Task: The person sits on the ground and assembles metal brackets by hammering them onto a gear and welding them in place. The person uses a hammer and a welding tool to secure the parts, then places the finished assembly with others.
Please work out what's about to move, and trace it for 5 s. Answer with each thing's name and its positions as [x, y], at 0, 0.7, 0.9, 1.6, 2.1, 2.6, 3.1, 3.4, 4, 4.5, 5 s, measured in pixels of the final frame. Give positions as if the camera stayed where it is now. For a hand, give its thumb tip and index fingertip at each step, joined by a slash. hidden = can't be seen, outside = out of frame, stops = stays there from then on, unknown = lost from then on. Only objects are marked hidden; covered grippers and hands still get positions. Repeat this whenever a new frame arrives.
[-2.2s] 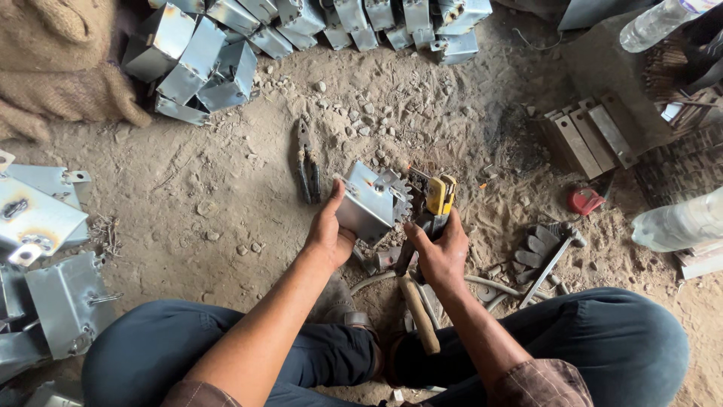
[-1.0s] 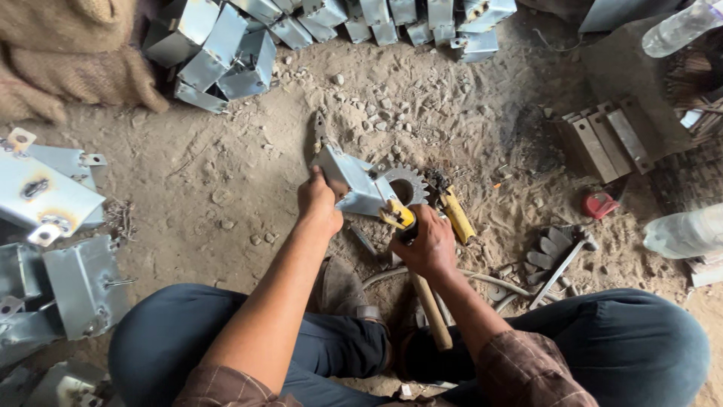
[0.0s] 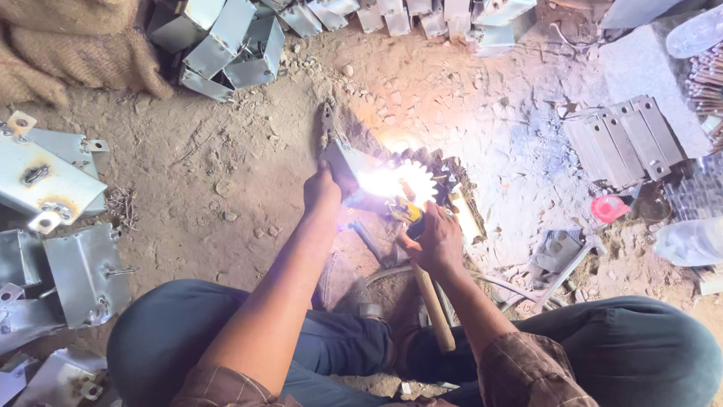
yellow and black welding electrode holder: [412, 217] [411, 217] [410, 218] [425, 212] [424, 210] [415, 214] [414, 214] [437, 207] [486, 193] [500, 189] [491, 201]
right hand: [400, 234]/[422, 211] [399, 231]/[420, 208] [398, 236]/[421, 206] [414, 221]/[426, 207] [410, 224]/[424, 207] [405, 237]/[419, 218] [400, 234]/[417, 211] [422, 213]/[431, 194] [461, 202]/[482, 204] [479, 201]/[501, 199] [500, 204]/[517, 200]

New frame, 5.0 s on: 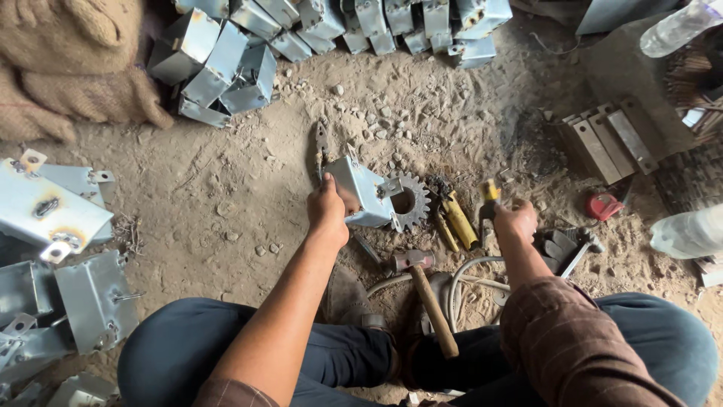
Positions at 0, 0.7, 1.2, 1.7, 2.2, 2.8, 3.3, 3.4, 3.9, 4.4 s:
galvanized metal box bracket with welded tabs: [359, 192] [386, 163] [387, 162] [387, 188] [411, 183] [376, 202] [379, 199] [378, 200] [390, 201] [390, 207]
yellow and black welding electrode holder: [489, 206] [509, 233] stops
wooden-handled hammer: [430, 302] [430, 302] [430, 302] [430, 302] [430, 302] [434, 298] [439, 267] [452, 256] [448, 248] [439, 248]
left hand: [327, 173]/[345, 186] [312, 160]/[332, 145] [306, 161]/[329, 146] [363, 166]/[370, 197] [373, 175]/[382, 201] [372, 171]/[369, 196] [377, 168]/[370, 189] [378, 164]/[371, 186] [386, 167]/[375, 192] [399, 172]/[382, 189]
right hand: [499, 208]/[516, 202] [551, 175]/[553, 161] [531, 184]/[537, 166] [527, 182]/[532, 167] [525, 181]/[531, 163] [423, 287]/[431, 271] [425, 253]/[427, 261] [443, 240]/[439, 251] [446, 231]/[438, 247] [435, 234]/[431, 250]

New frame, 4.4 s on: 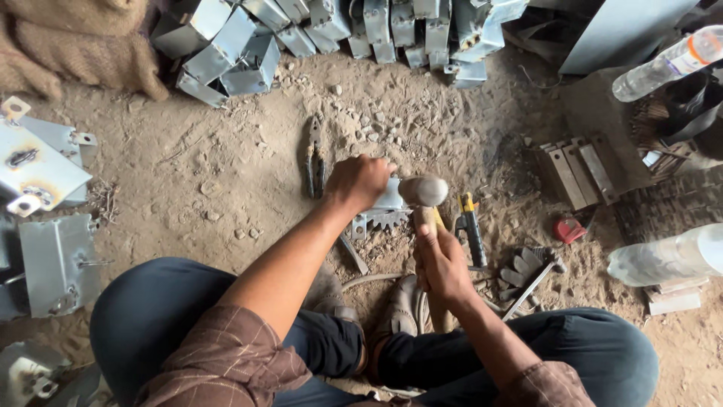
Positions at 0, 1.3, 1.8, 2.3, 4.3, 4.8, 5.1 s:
galvanized metal box bracket with welded tabs: [382, 196] [375, 191] [420, 199] [395, 194] outside [181, 4] [181, 4]
wooden-handled hammer: [428, 234] [426, 262] [426, 290] [423, 298] stops
left hand: [395, 162]/[376, 178] [394, 164]/[375, 148] [415, 173]/[412, 153] [371, 155]/[373, 146] [214, 24]/[229, 11] [276, 157]/[280, 127] [173, 248]/[168, 228]
right hand: [425, 223]/[418, 239] [416, 249]/[415, 268] [406, 283]/[407, 268] [373, 349]/[358, 314] unknown

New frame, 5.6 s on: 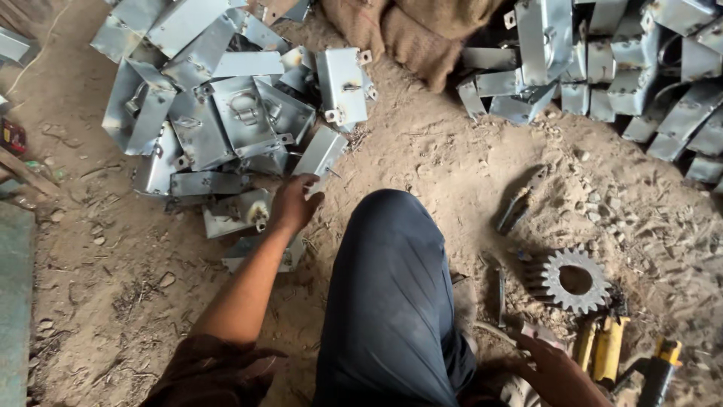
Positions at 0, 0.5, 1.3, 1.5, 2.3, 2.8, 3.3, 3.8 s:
galvanized metal box bracket with tabs and ring: hidden hidden [205, 110] [293, 117] [570, 214] [614, 231] [639, 247] [633, 260]
left hand: [321, 194]/[316, 177] [268, 131]/[265, 139] [209, 126]/[207, 122] [257, 81]/[263, 77] [590, 214]/[583, 196] [584, 225]/[595, 198] [564, 204]/[596, 211] [563, 213]/[585, 226]
right hand: [510, 362]/[512, 335] [502, 366]/[510, 342] [501, 348]/[507, 312] [521, 376]/[521, 335] [586, 358]/[600, 329] [598, 350]/[615, 330] [722, 356]/[698, 296] outside/[690, 304]

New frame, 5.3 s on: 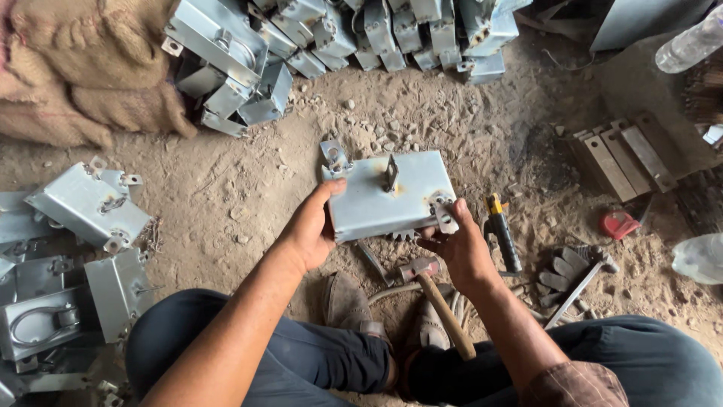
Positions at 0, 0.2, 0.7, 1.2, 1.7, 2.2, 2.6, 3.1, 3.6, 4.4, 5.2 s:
galvanized metal box bracket with tabs and ring: [390, 196] [390, 196] [388, 196] [389, 195] [409, 205] [413, 214] [413, 215] [409, 210] [394, 216] [389, 224] [394, 224]
left hand: [338, 184]/[352, 187] [336, 181]/[350, 186] [334, 180]/[347, 186] [339, 200]/[348, 172] [360, 248]/[364, 195] [364, 261]/[364, 220] [364, 262]/[362, 219] [366, 257]/[373, 206] [373, 232]/[371, 197] [382, 244]/[386, 199] [397, 264]/[398, 236]
right hand: [460, 201]/[431, 204] [459, 202]/[428, 208] [458, 202]/[424, 212] [455, 215]/[428, 202] [462, 225]/[435, 202] [463, 230]/[438, 201] [463, 231]/[439, 202] [457, 229]/[429, 207] [438, 228]/[409, 232] [420, 235]/[391, 239] [426, 234]/[392, 236]

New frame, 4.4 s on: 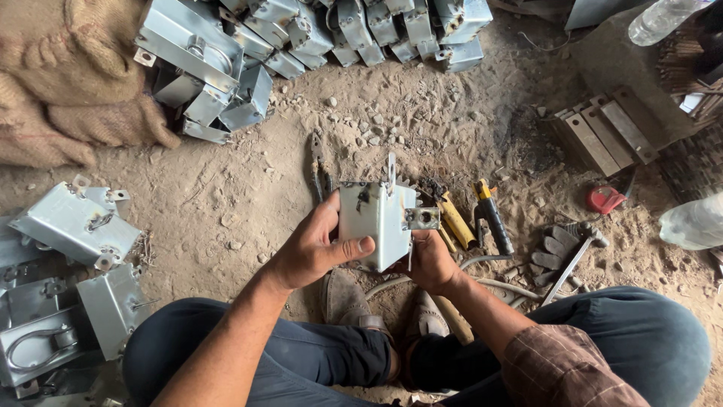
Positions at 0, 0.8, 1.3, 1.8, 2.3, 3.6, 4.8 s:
galvanized metal box bracket with tabs and ring: [377, 224] [382, 224] [380, 220] [378, 219] [372, 220] [376, 203] [375, 201]
left hand: [368, 246]/[371, 200] [384, 266]/[385, 236] [382, 264]/[386, 235] [381, 263]/[387, 233] [348, 258]/[368, 233] [292, 196]/[331, 178] [290, 194]/[328, 173]
right hand: [410, 232]/[382, 238] [416, 231]/[382, 235] [411, 234]/[380, 245] [409, 235]/[379, 247] [417, 228]/[385, 235] [451, 257]/[443, 208] [454, 243]/[442, 205]

